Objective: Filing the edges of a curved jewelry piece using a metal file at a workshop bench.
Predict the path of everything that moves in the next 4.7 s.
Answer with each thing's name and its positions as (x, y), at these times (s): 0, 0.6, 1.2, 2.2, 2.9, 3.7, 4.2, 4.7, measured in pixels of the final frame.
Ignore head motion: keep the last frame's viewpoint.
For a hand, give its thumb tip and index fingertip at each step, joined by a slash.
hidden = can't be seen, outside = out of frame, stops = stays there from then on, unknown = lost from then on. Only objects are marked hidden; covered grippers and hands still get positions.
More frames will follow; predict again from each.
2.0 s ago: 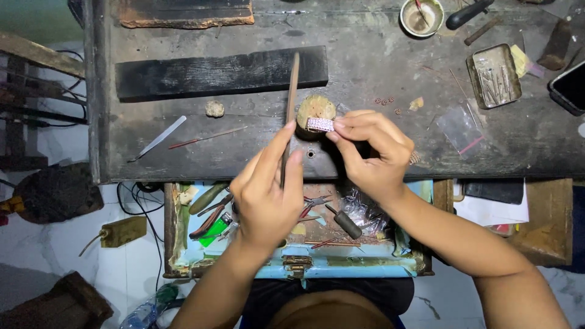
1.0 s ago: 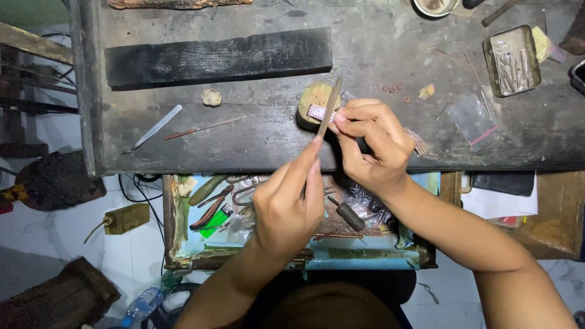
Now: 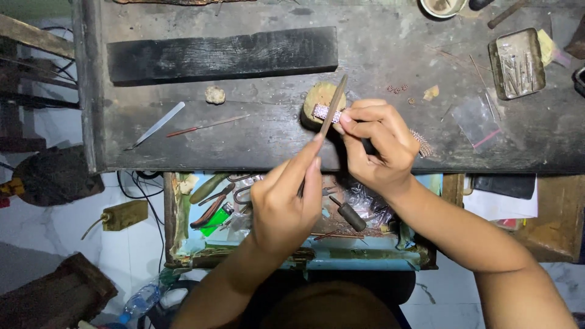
long flat metal file: (325, 129) (325, 111) (317, 98) (340, 105) (330, 122) (266, 137) stops
curved studded jewelry piece: (328, 114) (330, 115) (330, 115) (382, 176) (382, 182) (380, 150) (374, 153) (380, 162)
left hand: (315, 162)/(325, 141) (315, 143)/(325, 119) (305, 126)/(315, 103) (350, 176)/(354, 175) (349, 180)/(346, 181) (291, 166)/(270, 135) unknown
right hand: (341, 116)/(342, 124) (341, 115)/(342, 124) (342, 118)/(345, 124) (375, 178)/(437, 139) (375, 185)/(435, 153) (369, 153)/(393, 142) (364, 151)/(391, 142) (364, 164)/(395, 155)

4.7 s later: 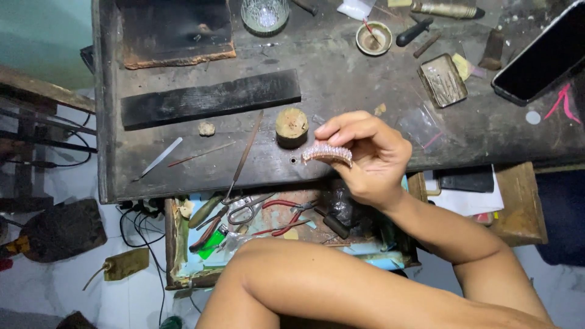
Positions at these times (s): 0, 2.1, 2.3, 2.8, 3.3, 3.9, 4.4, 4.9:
long flat metal file: (247, 152) (247, 152) (247, 152) (249, 162) (275, 166) (286, 131) (288, 121) (287, 129)
curved studded jewelry piece: (327, 153) (320, 153) (320, 142) (306, 136) (298, 132) stops
right hand: (316, 156)/(337, 146) (322, 152)/(336, 148) (322, 142)/(326, 139) (310, 142)/(313, 138) (299, 138)/(307, 133) (305, 130)/(306, 139) stops

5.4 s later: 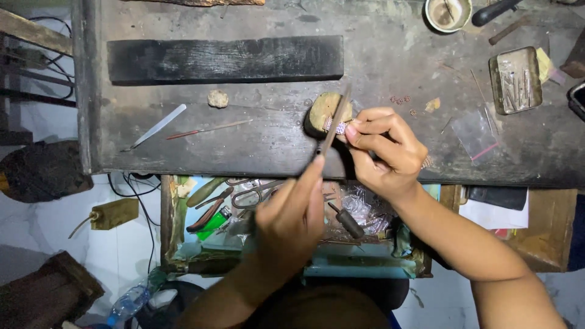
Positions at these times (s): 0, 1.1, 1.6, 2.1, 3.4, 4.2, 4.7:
long flat metal file: (329, 139) (338, 114) (326, 106) (319, 131) (334, 136) (340, 129) (350, 105)
left hand: (314, 176)/(322, 157) (321, 151)/(333, 127) (312, 149)/(322, 128) (309, 165)/(314, 145) (318, 173)/(327, 150) (319, 170)/(322, 151) (321, 154)/(335, 133)

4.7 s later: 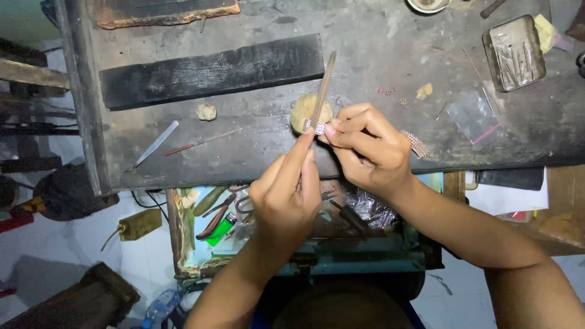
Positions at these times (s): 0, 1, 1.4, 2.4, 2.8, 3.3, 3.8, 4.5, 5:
long flat metal file: (318, 108) (315, 121) (278, 90) (276, 137) (274, 154) (253, 140) (248, 133) (243, 121) (232, 123)
curved studded jewelry piece: (319, 128) (318, 128) (333, 144) (347, 201) (346, 221) (330, 206) (325, 194) (321, 184) (318, 185)
left hand: (304, 156)/(313, 135) (305, 164)/(312, 142) (299, 150)/(297, 131) (316, 202)/(310, 203) (324, 214)/(306, 204) (298, 204)/(288, 191) (296, 200)/(286, 186) (291, 190)/(282, 179) (290, 188)/(283, 181)
right hand: (330, 125)/(329, 142) (328, 125)/(329, 143) (337, 145)/(340, 141) (342, 203)/(357, 192) (350, 215)/(350, 195) (358, 211)/(415, 222) (351, 203)/(404, 202) (347, 193)/(395, 194) (345, 193)/(388, 193)

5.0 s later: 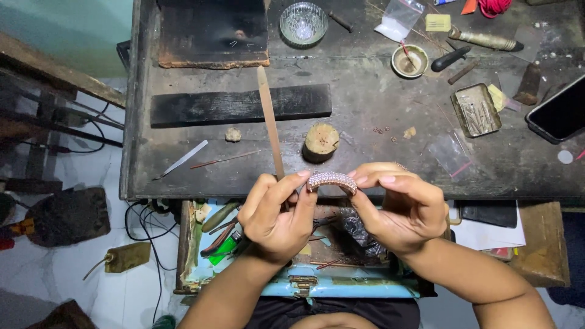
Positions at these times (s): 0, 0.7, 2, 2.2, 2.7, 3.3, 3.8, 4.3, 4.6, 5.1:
long flat metal file: (271, 127) (278, 123) (276, 129) (274, 125) (262, 132) (289, 125) (277, 130) stops
curved studded jewelry piece: (332, 179) (334, 172) (337, 177) (336, 175) (334, 174) (339, 180) (348, 188) stops
left hand: (309, 181)/(305, 174) (309, 176)/(309, 170) (312, 180)/(311, 175) (311, 179)/(310, 172) (311, 177)/(306, 173) (338, 186)/(324, 167) (326, 187)/(320, 183) stops
right hand: (351, 189)/(386, 183) (349, 178)/(383, 177) (354, 184)/(391, 182) (352, 184)/(388, 181) (351, 183)/(386, 184) (351, 176)/(353, 179) (353, 194)/(373, 187) (352, 193)/(380, 181) stops

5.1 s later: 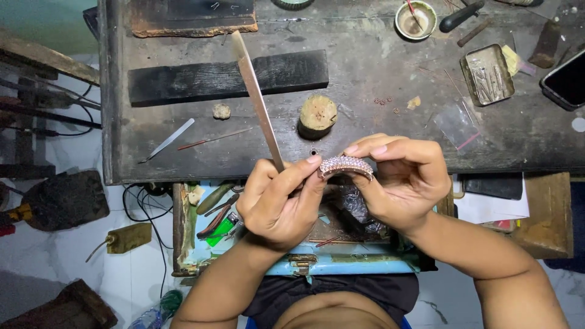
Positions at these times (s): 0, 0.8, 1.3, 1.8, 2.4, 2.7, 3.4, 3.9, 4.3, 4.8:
long flat metal file: (259, 103) (280, 141) (296, 108) (312, 159) (310, 142) (319, 111) (316, 113) (319, 110) (322, 99) (323, 95)
curved studded jewelry piece: (346, 164) (336, 176) (337, 129) (329, 124) stops
left hand: (320, 165)/(314, 163) (328, 176)/(327, 178) (307, 168)/(297, 140) (305, 191)/(305, 170) (301, 172)/(306, 151) (307, 143)/(314, 121) (307, 149)/(312, 126) (307, 147)/(313, 126) (310, 140)/(315, 118) (311, 139)/(317, 117)
right hand: (349, 171)/(379, 158) (322, 176)/(345, 169) (338, 134)/(344, 132) (334, 127)/(336, 131) (334, 121)/(335, 136) stops

